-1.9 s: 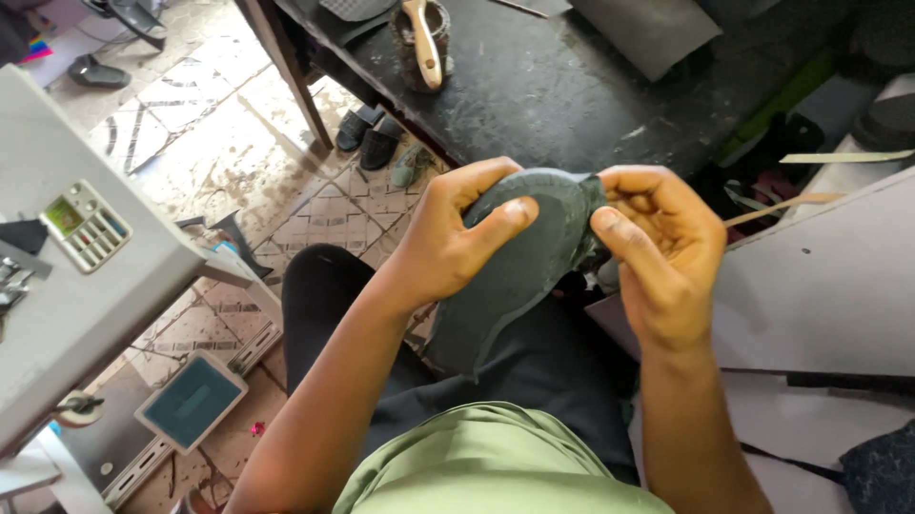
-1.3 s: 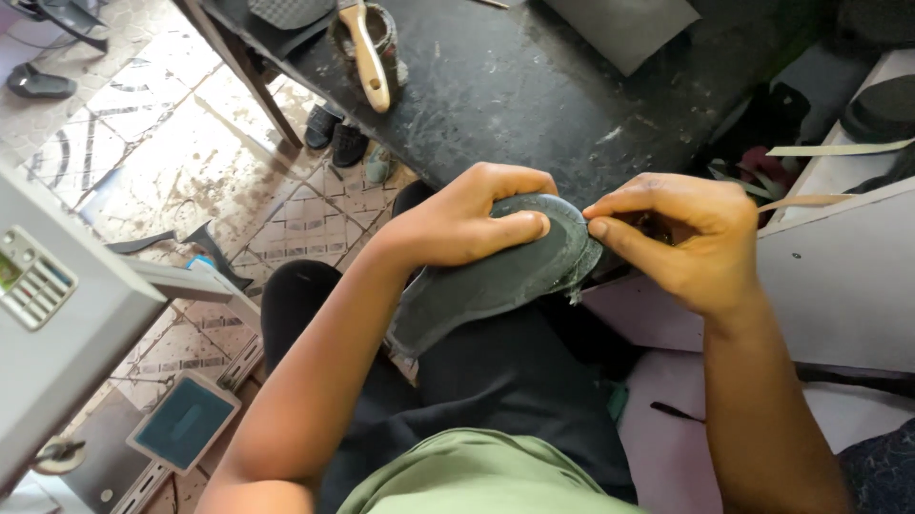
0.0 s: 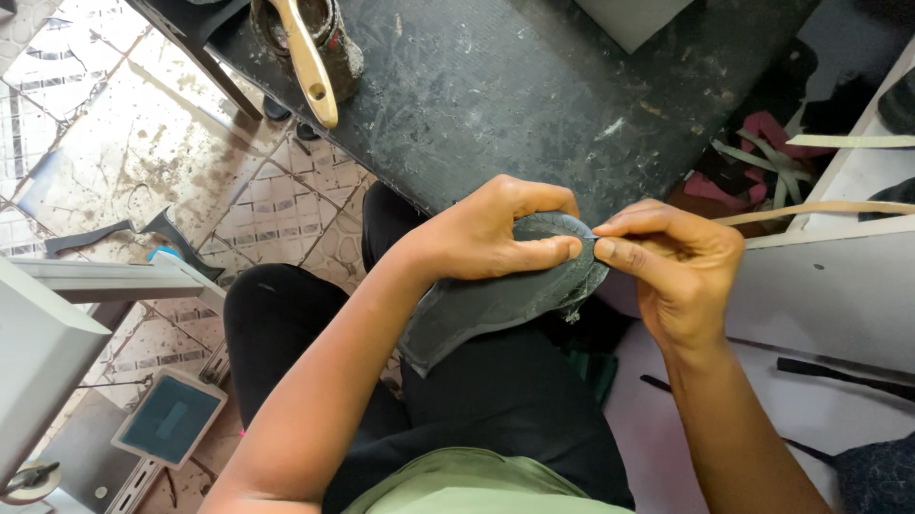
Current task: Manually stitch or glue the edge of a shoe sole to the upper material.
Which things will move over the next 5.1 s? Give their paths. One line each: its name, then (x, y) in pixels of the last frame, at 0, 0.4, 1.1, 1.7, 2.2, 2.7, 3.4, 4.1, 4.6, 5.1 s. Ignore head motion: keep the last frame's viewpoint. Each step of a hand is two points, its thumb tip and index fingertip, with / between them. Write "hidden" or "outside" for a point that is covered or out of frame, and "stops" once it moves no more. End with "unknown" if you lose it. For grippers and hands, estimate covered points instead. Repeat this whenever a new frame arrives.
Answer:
dark gray shoe insole: (500, 293) (501, 294) (483, 309) stops
left hand: (577, 251)/(573, 236) (582, 256)/(572, 240) (567, 254)/(564, 240) (566, 250)/(565, 236) (573, 273)/(559, 245) (572, 275)/(561, 247) (576, 271)/(563, 246) (575, 264)/(565, 243) (573, 268)/(565, 243) (570, 271)/(565, 244)
right hand: (607, 246)/(606, 229) (593, 247)/(610, 239) (599, 277)/(572, 252) (601, 258)/(608, 238) (598, 253)/(600, 235) (589, 251)/(600, 245) (612, 265)/(598, 249) (663, 265)/(662, 257) (590, 251)/(598, 242) (587, 273)/(582, 252)

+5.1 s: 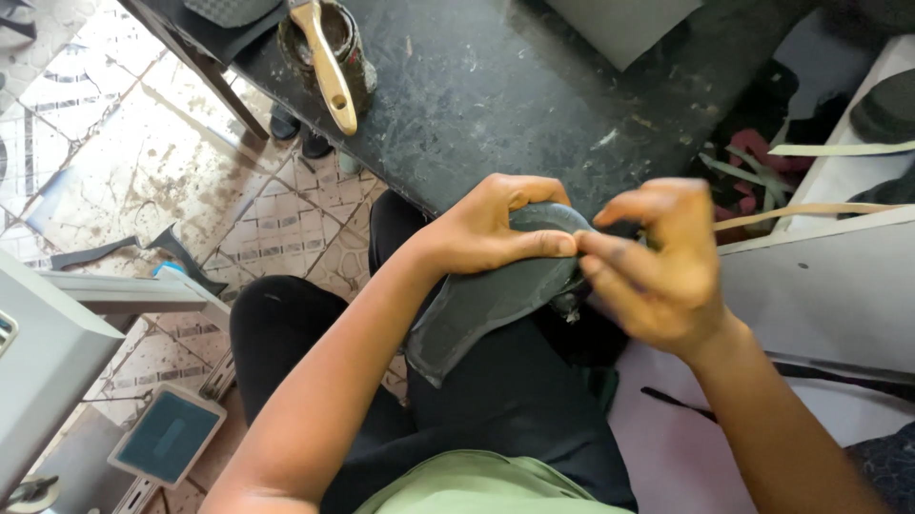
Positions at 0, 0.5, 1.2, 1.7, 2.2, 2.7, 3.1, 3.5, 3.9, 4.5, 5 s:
left hand: (573, 251)/(568, 229) (570, 242)/(566, 218) (570, 248)/(564, 229) (569, 242)/(562, 225) (563, 224)/(561, 209) (566, 222)/(560, 215) (564, 221)/(560, 217) (565, 222)/(562, 219) (569, 228)/(567, 220) stops
right hand: (590, 249)/(586, 228) (593, 236)/(596, 213) (583, 232)/(599, 228) (600, 249)/(586, 224) (585, 264)/(571, 240) (603, 267)/(626, 238) (588, 232)/(589, 207) (592, 232)/(596, 213) (594, 224)/(599, 228) (593, 235)/(600, 227) (588, 230)/(600, 229)

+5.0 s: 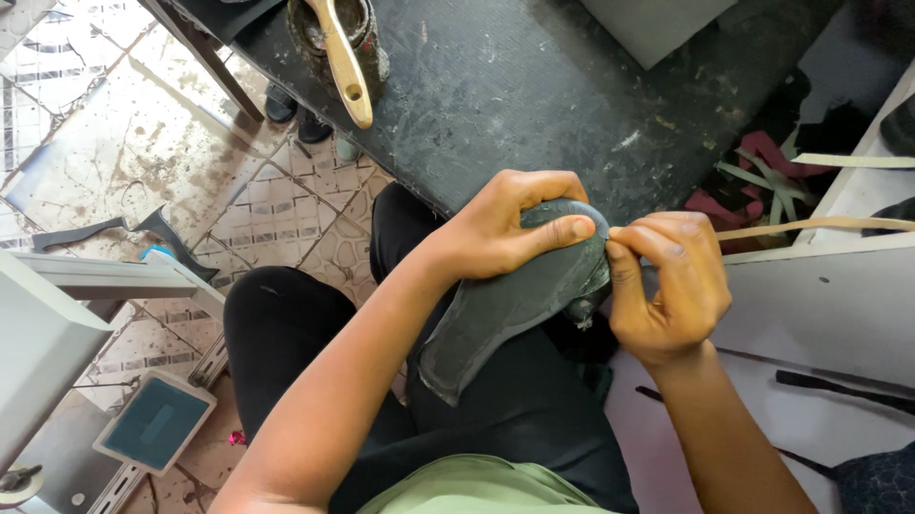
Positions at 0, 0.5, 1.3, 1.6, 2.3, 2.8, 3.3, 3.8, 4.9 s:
right hand: (610, 230)/(623, 230) (622, 238)/(630, 233) (608, 237)/(622, 239) (612, 237)/(618, 240) (615, 244)/(621, 233) (617, 236)/(630, 238) (617, 244)/(629, 240) (617, 240)/(624, 243) (613, 254)/(623, 242)

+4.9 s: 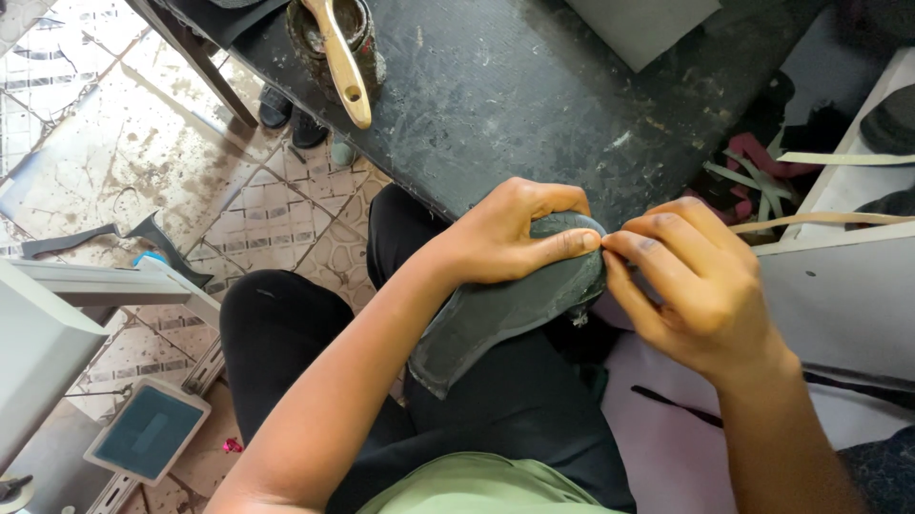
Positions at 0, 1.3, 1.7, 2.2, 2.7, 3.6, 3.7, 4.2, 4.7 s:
dark gray shoe insole: (500, 301) (506, 300) (509, 298) (502, 302) (516, 302) (506, 320) (503, 327) (512, 344) (520, 353)
left hand: (597, 242)/(584, 229) (595, 238)/(585, 231) (592, 236)/(584, 226) (589, 230)/(579, 220) (587, 227)/(578, 226) (577, 263)/(570, 246) (574, 272)/(566, 255) (586, 286)/(576, 271) (600, 302)/(591, 281)
right hand: (607, 253)/(617, 240) (615, 241)/(622, 239) (610, 236)/(615, 239) (610, 274)/(595, 245) (643, 262)/(660, 234) (581, 273)/(625, 229) (578, 286)/(616, 234) (613, 285)/(619, 259) (619, 291)/(624, 284)

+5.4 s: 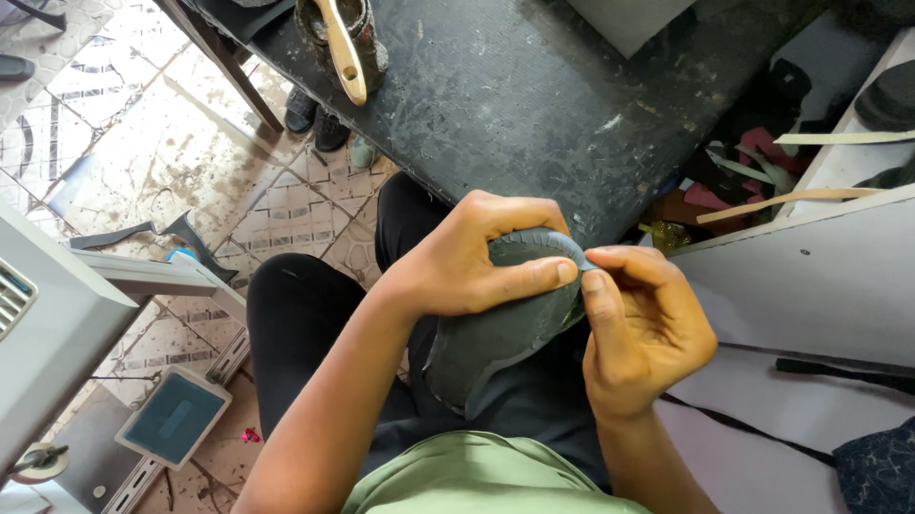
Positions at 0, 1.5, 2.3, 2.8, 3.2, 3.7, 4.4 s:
dark gray shoe insole: (499, 327) (486, 331) (458, 327) (454, 351) (460, 351) (466, 350) (474, 357)
left hand: (567, 274)/(564, 256) (553, 276)/(552, 257) (547, 276)/(542, 246) (550, 305)/(542, 262) (543, 304)/(536, 275) (546, 301)/(536, 273) (549, 311)/(544, 286)
right hand: (596, 270)/(600, 260) (585, 274)/(592, 273) (556, 266)/(570, 245) (560, 277)/(565, 271) (598, 281)/(577, 272) (568, 288)/(572, 276) (576, 304)/(580, 298)

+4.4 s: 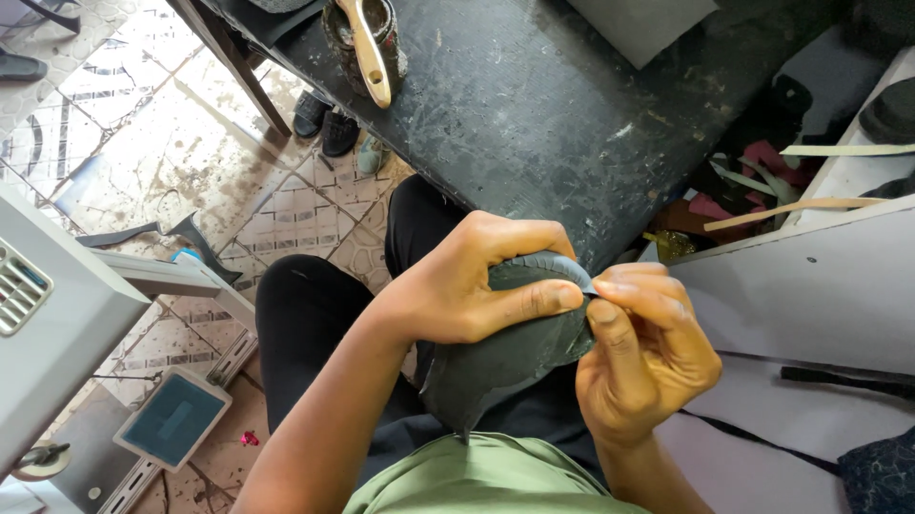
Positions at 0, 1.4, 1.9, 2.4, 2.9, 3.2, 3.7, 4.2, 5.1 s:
dark gray shoe insole: (499, 348) (488, 329) (482, 332) (472, 338) (478, 335) (477, 335) (474, 332) (481, 331) (473, 342)
left hand: (575, 304)/(568, 281) (561, 257)/(556, 254) (548, 253)/(538, 251) (542, 260)/(531, 258) (543, 255)/(533, 250) (548, 279)/(537, 261) (539, 283)/(526, 258) (527, 256)/(524, 243) (540, 262)/(537, 239)
right hand: (598, 299)/(602, 293) (563, 312)/(543, 290) (564, 291)/(595, 256) (534, 292)/(548, 279) (650, 243)/(602, 239) (591, 246)/(561, 272) (551, 283)/(551, 267) (565, 290)/(571, 257) (559, 261)/(562, 266)

